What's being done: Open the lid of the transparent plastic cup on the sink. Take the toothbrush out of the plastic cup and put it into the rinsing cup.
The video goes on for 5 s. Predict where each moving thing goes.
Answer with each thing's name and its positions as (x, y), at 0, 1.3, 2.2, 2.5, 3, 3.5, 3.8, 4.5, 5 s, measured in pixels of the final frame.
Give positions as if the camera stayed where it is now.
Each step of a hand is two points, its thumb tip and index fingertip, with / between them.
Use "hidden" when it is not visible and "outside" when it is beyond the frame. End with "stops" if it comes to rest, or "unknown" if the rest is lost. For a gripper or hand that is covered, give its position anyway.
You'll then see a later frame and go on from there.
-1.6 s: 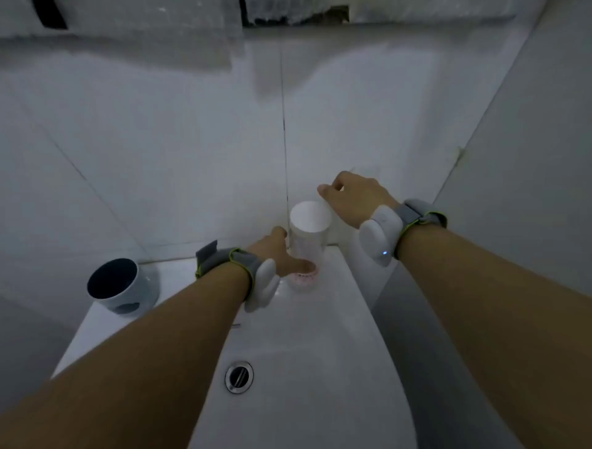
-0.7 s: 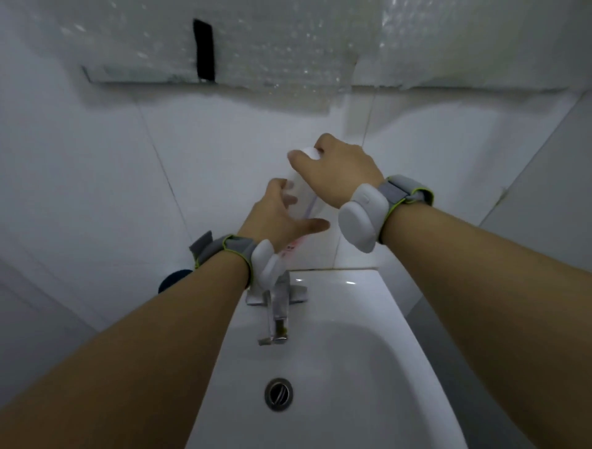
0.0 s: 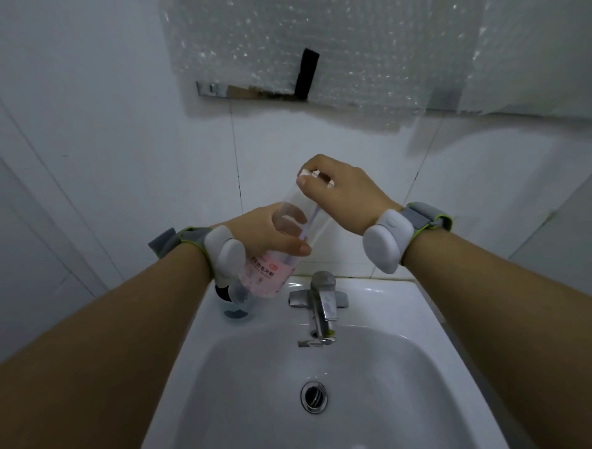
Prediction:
clear plastic cup with pink label: (285, 237) (336, 248) (372, 257) (382, 268) (378, 282) (363, 260) (321, 248) (205, 264) (206, 274)
white round lid: (317, 181) (368, 205) (423, 256) (409, 295) (386, 311) stops
light purple toothbrush: (298, 233) (342, 243) (375, 254) (386, 266) (381, 277) (366, 258) (323, 243) (264, 250) (213, 257)
left hand: (312, 250)/(306, 222) (357, 263)/(342, 230) (401, 251)/(377, 242) (410, 262)/(383, 252) (408, 276)/(377, 262) (393, 255)/(366, 239) (352, 243)/(324, 222) (229, 287)/(219, 241) (228, 292)/(215, 253)
right hand: (300, 174)/(298, 176) (361, 203)/(352, 179) (411, 246)/(421, 244) (399, 293)/(414, 290) (388, 324)/(393, 318) (386, 263)/(397, 258) (368, 192)/(366, 192) (237, 246)/(234, 240) (231, 200)/(243, 212)

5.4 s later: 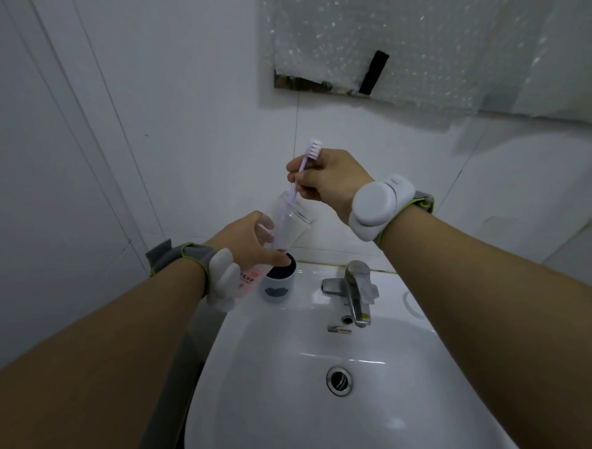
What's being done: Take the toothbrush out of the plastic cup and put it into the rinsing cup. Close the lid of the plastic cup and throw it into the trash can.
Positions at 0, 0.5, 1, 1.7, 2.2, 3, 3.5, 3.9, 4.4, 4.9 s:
clear plastic cup with pink label: (266, 250) (266, 264) (253, 262) (239, 270) (269, 255) (408, 268) (411, 278) (414, 273) (437, 230) (436, 235)
white round lid: (415, 304) (415, 304) (415, 304) (415, 304) (415, 304) (415, 304) (416, 301) (426, 289) (490, 206) (497, 167)
light purple toothbrush: (290, 204) (308, 175) (307, 210) (291, 261) (297, 257) (297, 257) (297, 257) (297, 257) hidden hidden
left hand: (293, 258)/(274, 228) (292, 264)/(275, 240) (275, 260)/(256, 241) (262, 265)/(245, 247) (292, 252)/(273, 232) (437, 269)/(410, 251) (437, 278)/(411, 261) (439, 273)/(413, 256) (473, 229)/(441, 208) (481, 240)/(447, 209)
right hand: (300, 176)/(291, 170) (316, 142)/(311, 147) (309, 199)/(304, 194) (291, 252)/(291, 253) (311, 243)/(319, 242) (431, 276)/(434, 275) (412, 309)/(416, 285) (419, 296)/(422, 274) (483, 193)/(496, 198) (489, 165)/(472, 147)

